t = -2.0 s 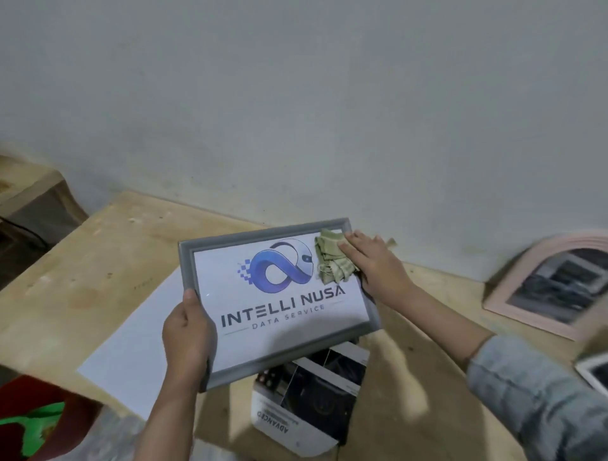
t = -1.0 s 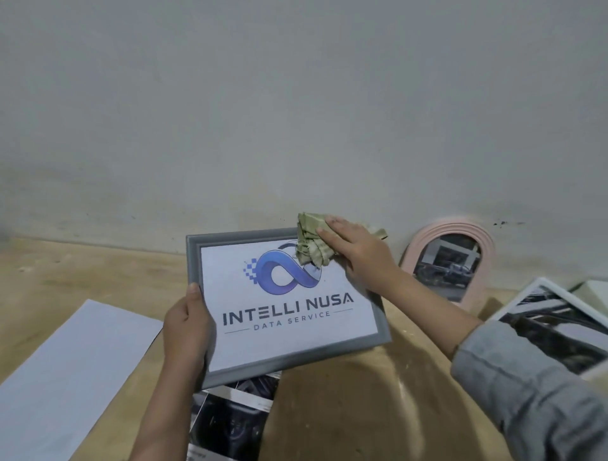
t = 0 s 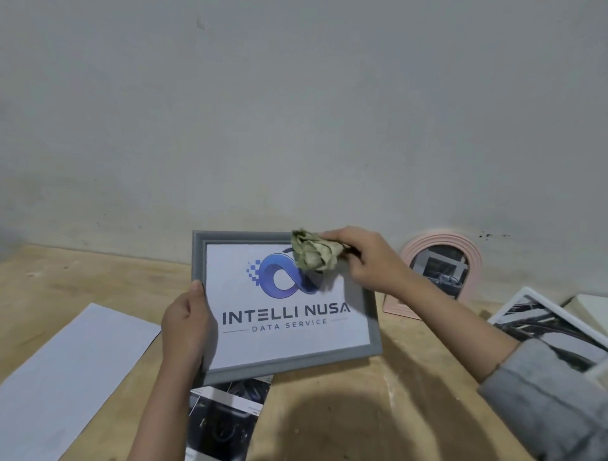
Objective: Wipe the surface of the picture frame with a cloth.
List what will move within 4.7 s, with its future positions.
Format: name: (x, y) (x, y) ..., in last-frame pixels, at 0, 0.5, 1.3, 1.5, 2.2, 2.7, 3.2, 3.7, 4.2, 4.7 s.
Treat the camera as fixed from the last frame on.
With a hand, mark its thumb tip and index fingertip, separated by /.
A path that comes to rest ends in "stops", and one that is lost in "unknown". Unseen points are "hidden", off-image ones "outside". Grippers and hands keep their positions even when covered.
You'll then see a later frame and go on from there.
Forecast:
gray picture frame with logo: (285, 304) (270, 299) (298, 302) (292, 301) (292, 299) (320, 304) (291, 299) (327, 309) (300, 306) (321, 305)
green cloth: (315, 251) (308, 310) (316, 243) (311, 274) (322, 315) (302, 284) (305, 367) (299, 259) (299, 369) (299, 260)
left hand: (195, 280)/(201, 313) (173, 287)/(198, 313) (200, 284)/(207, 322) (190, 287)/(202, 323) (200, 280)/(206, 316) (224, 278)/(225, 314) (195, 281)/(205, 317) (226, 282)/(228, 320) (206, 289)/(209, 326) (233, 277)/(234, 314)
right hand: (350, 254)/(320, 237) (347, 318)/(312, 298) (354, 252)/(324, 227) (349, 288)/(314, 260) (357, 302)/(323, 299) (341, 296)/(305, 267) (350, 358)/(304, 344) (339, 273)/(303, 240) (344, 364)/(296, 346) (341, 268)/(306, 239)

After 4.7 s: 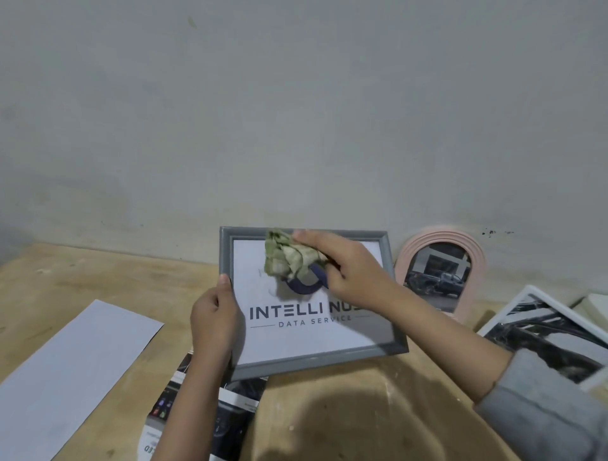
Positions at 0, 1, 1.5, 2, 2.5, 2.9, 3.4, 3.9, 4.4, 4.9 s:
gray picture frame with logo: (311, 301) (302, 291) (313, 299) (290, 297) (323, 303) (309, 298) (291, 304) (294, 302) (245, 316) (152, 332)
green cloth: (289, 256) (278, 373) (266, 275) (271, 386) (248, 260) (248, 332) (253, 394) (237, 304) (217, 417) (96, 296)
left hand: (223, 273)/(223, 309) (213, 271)/(211, 304) (219, 273)/(214, 309) (199, 276)/(195, 314) (228, 282)/(232, 311) (212, 281)/(220, 316) (203, 289)/(201, 325) (201, 283)/(211, 322) (153, 320)/(154, 354) (51, 338)/(54, 372)
right hand: (332, 264)/(296, 235) (311, 350)/(274, 349) (305, 288)/(271, 257) (310, 368)/(263, 360) (283, 270)/(251, 240) (276, 332)/(238, 316) (283, 363)/(244, 377) (272, 314)/(228, 288) (255, 387)/(212, 392) (138, 296)/(103, 272)

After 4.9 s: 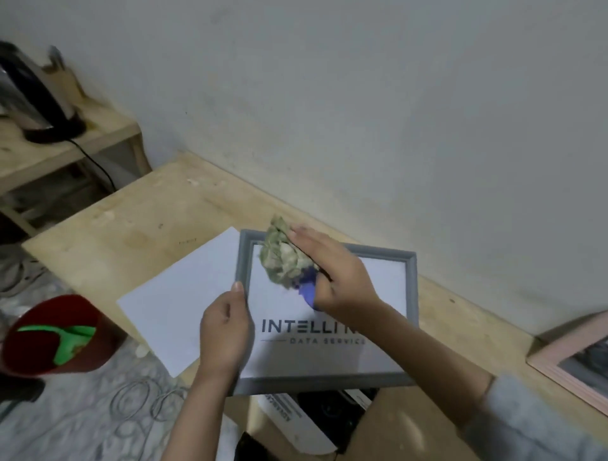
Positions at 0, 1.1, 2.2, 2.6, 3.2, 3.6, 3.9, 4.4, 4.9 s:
gray picture frame with logo: (326, 314) (357, 278) (337, 254) (338, 246) (333, 242) (341, 242) (342, 240) (369, 277) (384, 316)
green cloth: (283, 254) (429, 216) (447, 285) (465, 287) (355, 298) (325, 334) (320, 351) (369, 216) (307, 234)
left hand: (237, 280)/(237, 317) (257, 225)/(261, 259) (244, 219)/(256, 258) (247, 224)/(261, 262) (251, 229)/(270, 265) (270, 226)/(279, 262) (272, 232)/(289, 262) (291, 244)/(302, 269) (319, 272)/(312, 271)
right hand: (319, 268)/(295, 232) (457, 236)/(437, 205) (479, 340)/(458, 281) (484, 334)/(488, 279) (366, 341)/(360, 290) (335, 339)/(326, 308) (325, 351)/(314, 326) (386, 234)/(376, 201) (336, 277)/(309, 229)

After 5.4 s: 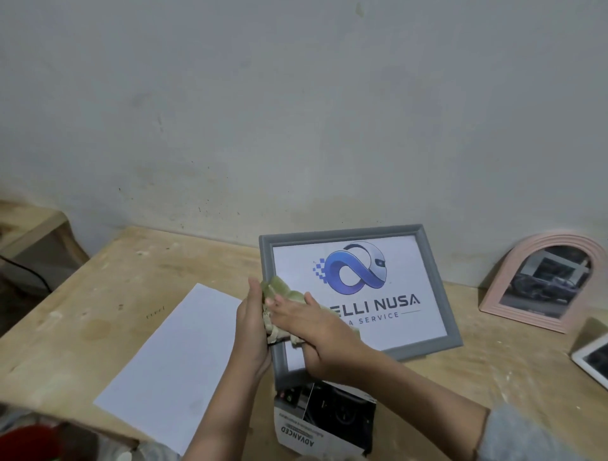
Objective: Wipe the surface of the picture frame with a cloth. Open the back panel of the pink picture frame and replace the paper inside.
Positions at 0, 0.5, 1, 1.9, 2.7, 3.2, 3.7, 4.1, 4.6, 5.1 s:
gray picture frame with logo: (356, 299) (354, 304) (288, 295) (229, 318) (355, 272) (427, 256) (420, 259) stops
green cloth: (280, 312) (276, 360) (297, 337) (309, 272) stops
car photo paper with white back: (546, 281) (546, 281) (546, 281) (546, 281) (546, 281) (546, 281) (546, 281) (546, 281) (537, 282) (528, 285)
left hand: (259, 272)/(289, 288) (268, 290)/(286, 301) (213, 295)/(233, 305) (144, 328)/(167, 331) (293, 252)/(300, 261) (364, 233)/(366, 240) (371, 241)/(369, 240) (397, 256)/(372, 259) (519, 265)/(502, 258) (542, 247)/(508, 245)
right hand: (312, 338)/(270, 310) (314, 372)/(276, 366) (318, 326)/(292, 326) (324, 290)/(303, 272) (421, 266)/(425, 253) (489, 276)/(493, 258) (464, 273)/(482, 262) (484, 274)/(501, 263) (575, 285)/(607, 278) (606, 278)/(605, 269)

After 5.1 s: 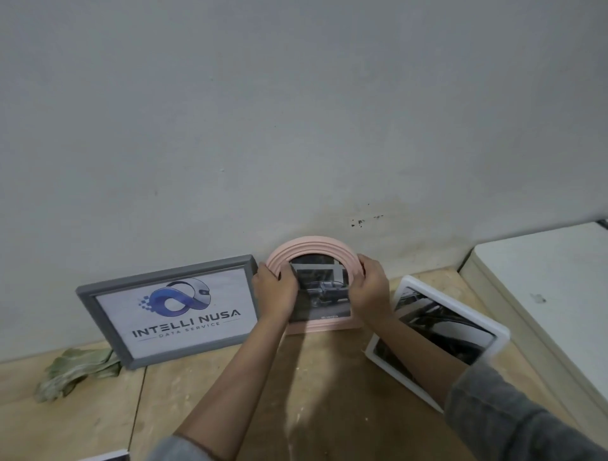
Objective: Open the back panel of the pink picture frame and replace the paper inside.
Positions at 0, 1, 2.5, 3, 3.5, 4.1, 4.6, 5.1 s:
pink arched picture frame: (315, 285) (242, 453) outside stops
car photo paper with white back: (318, 287) hidden hidden (236, 455) (236, 455) (236, 455) outside outside
left hand: (284, 261)/(268, 262) outside outside/(154, 459) outside outside outside outside outside
right hand: (357, 270)/(360, 256) outside/(314, 434) outside/(313, 458) outside outside outside/(432, 456) outside/(289, 449) outside/(292, 453)

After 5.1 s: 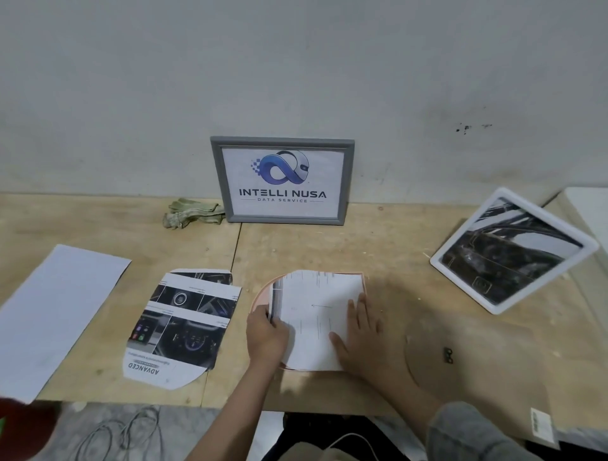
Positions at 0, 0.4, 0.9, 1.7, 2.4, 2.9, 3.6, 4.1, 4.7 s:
car photo paper with white back: (316, 319) (307, 313) (175, 318) (59, 321) (41, 330) stops
car dashboard brochure cutout: (182, 330) (182, 330) (182, 330) (182, 330) (188, 326) (185, 328) (192, 309) (297, 308) (317, 319)
left hand: (273, 318)/(276, 323) (258, 326)/(262, 325) (122, 354)/(112, 353) (47, 355)/(12, 361) (132, 360)/(113, 358) (167, 364)/(141, 372) (151, 362)/(146, 350) (255, 315)/(253, 301) (297, 351)/(281, 308)
right hand: (333, 331)/(354, 306) (334, 308)/(356, 279) (180, 292)/(186, 260) (60, 321)/(64, 285) (168, 305)/(175, 288) (201, 307)/(203, 290) (205, 272)/(205, 259) (322, 299)/(324, 283) (337, 329)/(352, 304)

